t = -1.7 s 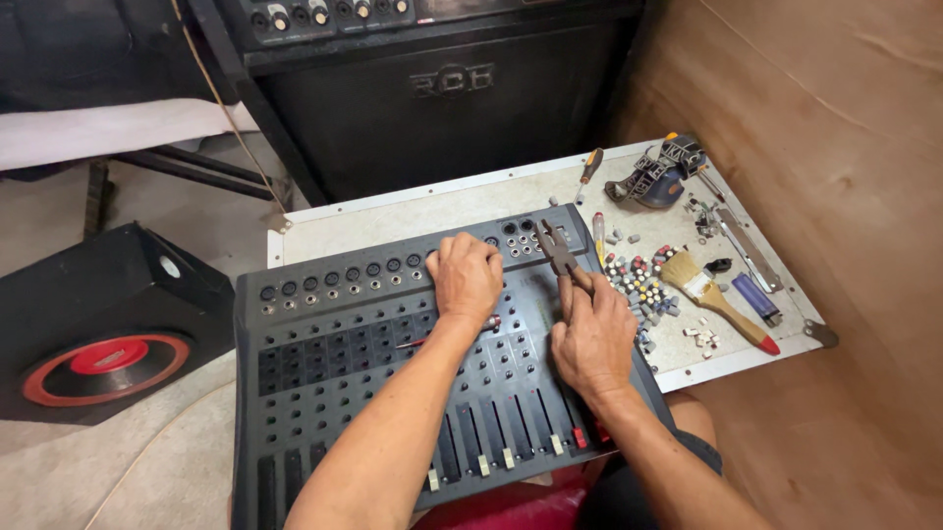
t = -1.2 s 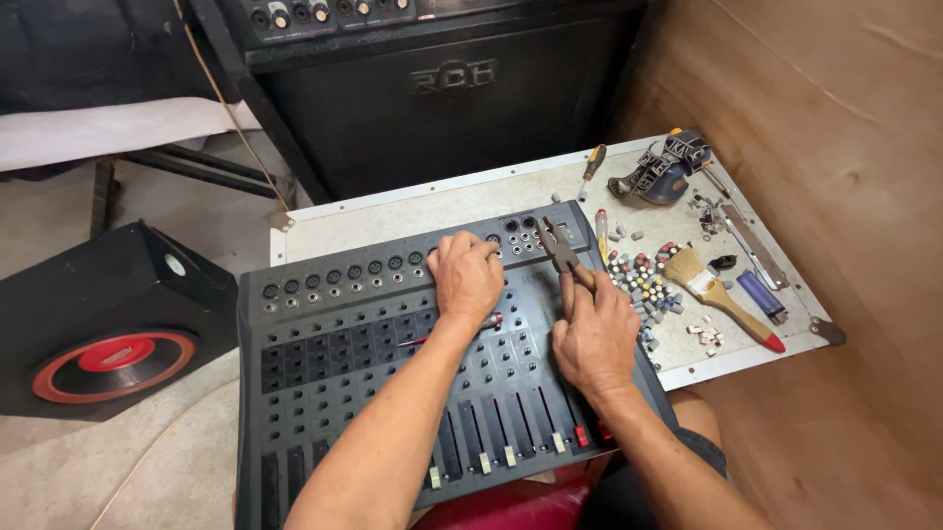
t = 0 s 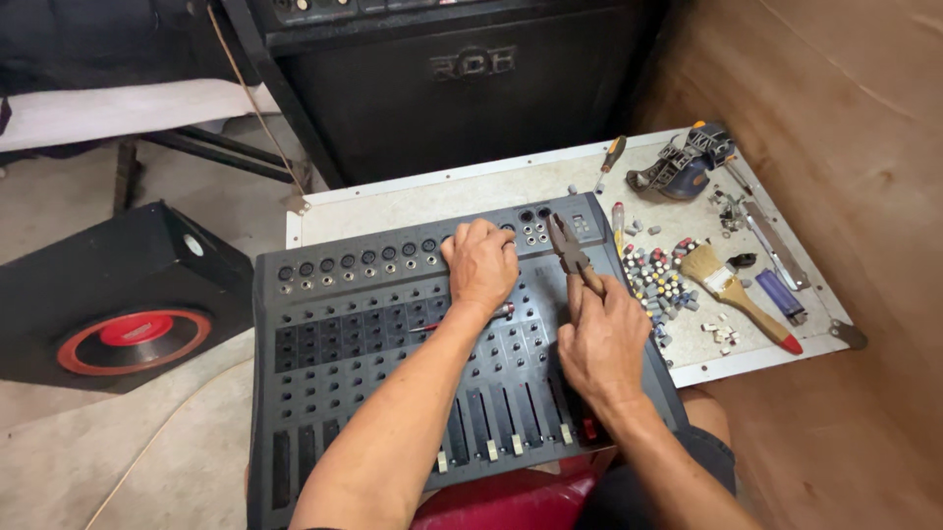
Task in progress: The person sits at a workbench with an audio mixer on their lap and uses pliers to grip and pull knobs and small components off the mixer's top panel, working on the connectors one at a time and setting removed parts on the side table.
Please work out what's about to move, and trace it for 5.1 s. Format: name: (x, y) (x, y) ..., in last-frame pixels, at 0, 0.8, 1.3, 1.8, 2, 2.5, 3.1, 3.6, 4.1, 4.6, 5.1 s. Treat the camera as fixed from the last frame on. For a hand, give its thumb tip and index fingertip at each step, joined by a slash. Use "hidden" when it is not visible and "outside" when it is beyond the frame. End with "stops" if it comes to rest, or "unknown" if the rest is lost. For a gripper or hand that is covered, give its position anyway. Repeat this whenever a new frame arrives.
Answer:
rusty combination pliers: (573, 261) (556, 306) (553, 311) stops
right hand: (573, 322)/(580, 287) (557, 361)/(568, 326) (553, 350)/(563, 333) (551, 354)/(564, 333) (550, 354)/(564, 332) (551, 366)/(563, 343) (552, 368)/(567, 339) (552, 370)/(567, 340) (551, 373)/(568, 341) (548, 371)/(565, 337) (556, 366)/(565, 335)

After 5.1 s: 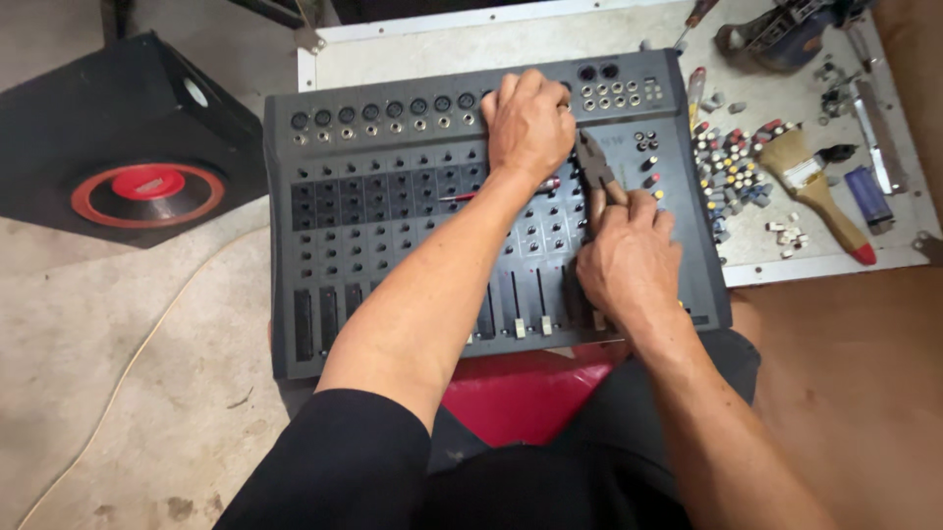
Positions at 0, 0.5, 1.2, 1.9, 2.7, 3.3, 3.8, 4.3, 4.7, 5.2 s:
rusty combination pliers: (600, 180) (603, 183) (602, 181) (632, 162) (723, 143) (715, 109) (676, 37) (628, 33) (608, 40) (591, 33)
left hand: (562, 112)/(565, 103) (566, 110)/(566, 104) (569, 109)/(572, 102) (567, 92)/(567, 91) (568, 98)/(569, 90) (521, 70)/(532, 57) (556, 95)/(559, 77) (548, 95)/(550, 77) (541, 95)/(544, 76) (536, 92)/(538, 74)
right hand: (598, 242)/(613, 211) (596, 250)/(614, 220) (596, 248)/(615, 214) (626, 216)/(635, 208) (708, 194)/(702, 161) (723, 185)/(715, 146) (728, 58)/(673, 36) (674, 36)/(619, 51) (660, 58)/(627, 49) (633, 27)/(632, 31)

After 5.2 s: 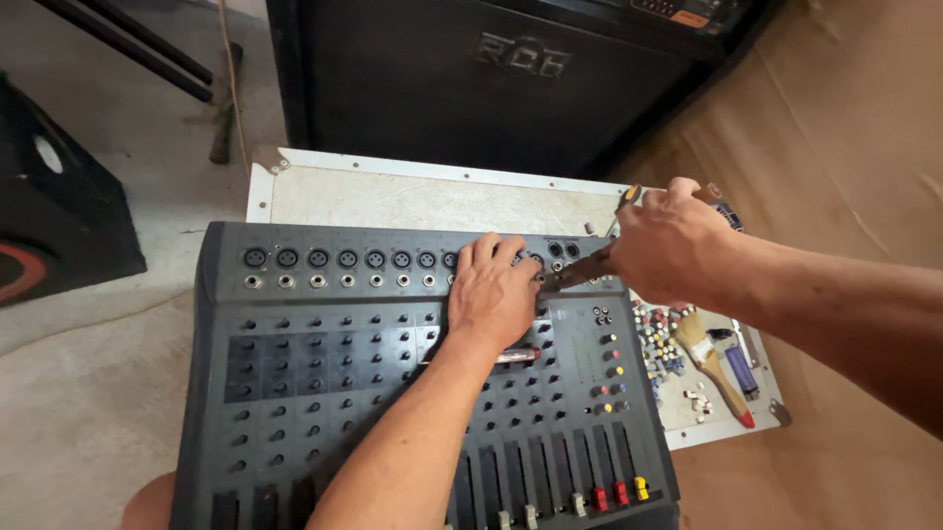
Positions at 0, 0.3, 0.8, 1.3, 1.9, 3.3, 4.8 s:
rusty combination pliers: (604, 261) (601, 252) (636, 295) (669, 346) (661, 346) (647, 273) (649, 328)
left hand: (537, 289)/(538, 272) (534, 288)/(535, 271) (540, 294)/(542, 276) (564, 297)/(563, 283) (587, 294)/(580, 291) (563, 294)/(569, 273) (570, 297)/(569, 290)
right hand: (651, 274)/(639, 268) (637, 262)/(640, 251) (660, 341)/(645, 294) (653, 387)/(671, 365) (652, 387)/(669, 364) (665, 293)/(641, 274) (652, 366)/(655, 339)

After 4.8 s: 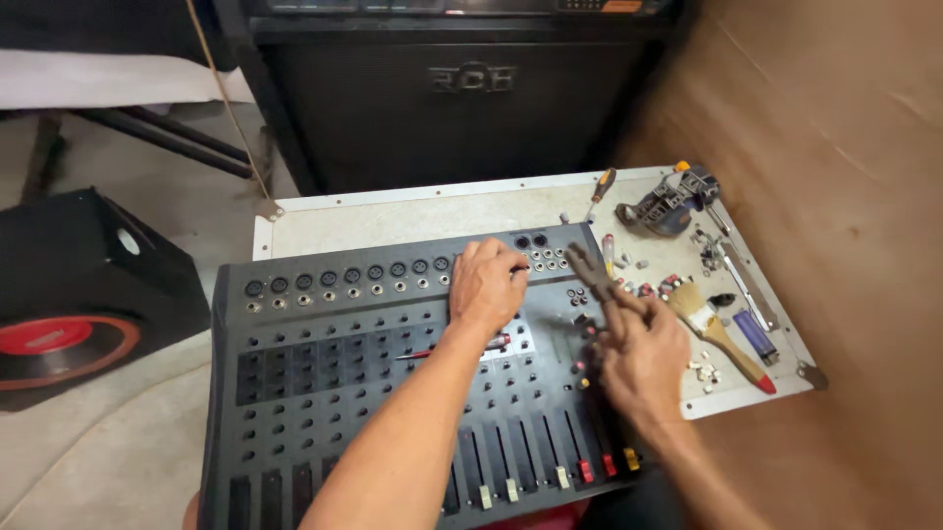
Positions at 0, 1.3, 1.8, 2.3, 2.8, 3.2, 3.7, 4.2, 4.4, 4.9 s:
rusty combination pliers: (604, 290) (631, 310) (632, 308) (631, 311) (625, 312) stops
right hand: (611, 326)/(614, 301) (613, 349)/(629, 334) stops

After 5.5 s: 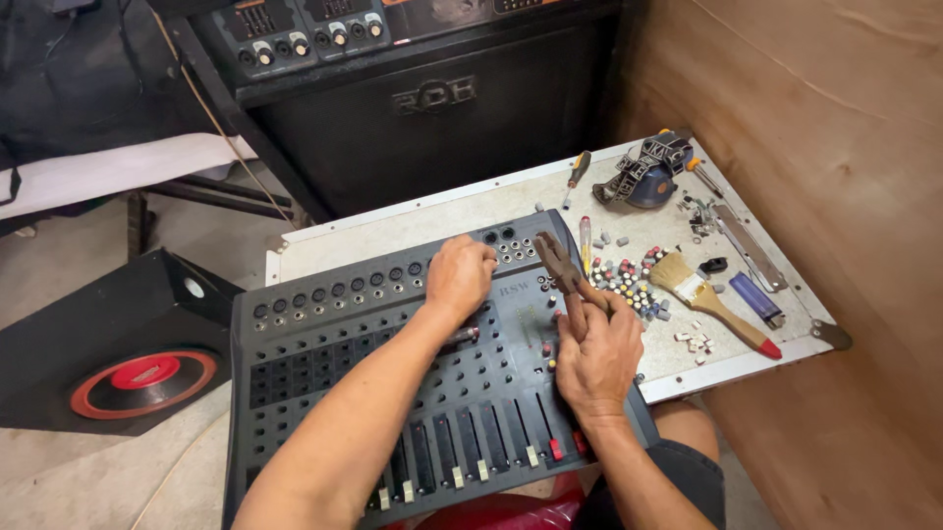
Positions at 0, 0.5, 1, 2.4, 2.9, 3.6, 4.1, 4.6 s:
rusty combination pliers: (570, 281) (573, 280) (571, 277) (592, 245) (564, 239) (522, 224) (507, 222) (508, 223)
right hand: (562, 322)/(576, 307) (564, 320)/(578, 307) (564, 320)/(577, 307) (593, 296)/(601, 258) (600, 249)/(609, 243) (533, 228)/(524, 230) (534, 219)/(538, 196) (526, 221)/(530, 203)

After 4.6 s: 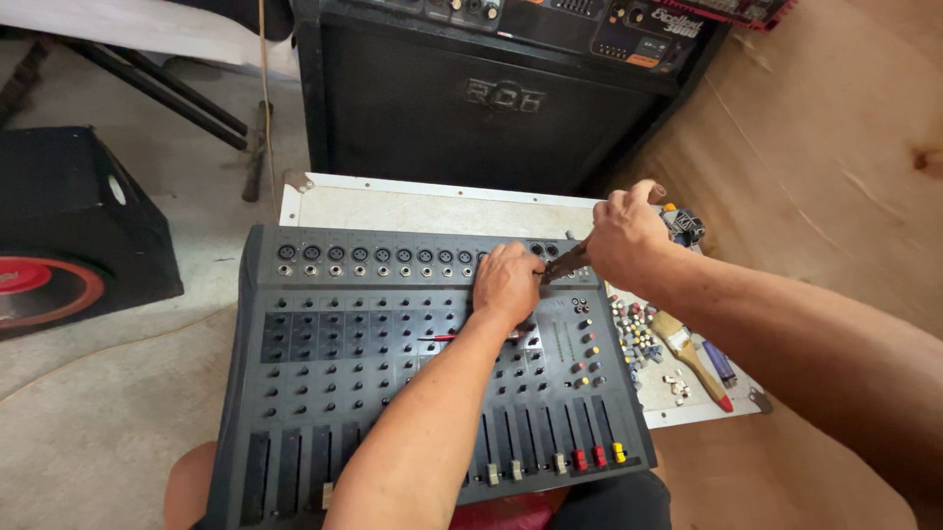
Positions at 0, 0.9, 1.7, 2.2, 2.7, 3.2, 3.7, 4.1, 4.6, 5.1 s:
rusty combination pliers: (586, 252) (621, 280) (620, 317) (624, 315) (638, 305) (627, 267) (606, 254) (591, 250) (595, 250) (628, 295)
left hand: (535, 274)/(543, 270) (545, 283)/(541, 271) (552, 279)/(549, 279) (542, 278)/(538, 270) (550, 293)/(546, 274) (546, 288)/(541, 265) stops
right hand: (611, 257)/(610, 241) (635, 321)/(635, 297) (616, 352)/(629, 334) (616, 352)/(629, 332) (648, 331)/(649, 321) (654, 273)/(643, 256) (610, 266)/(636, 228) (603, 260)/(606, 227) (616, 249)/(604, 233) (635, 330)/(636, 304)

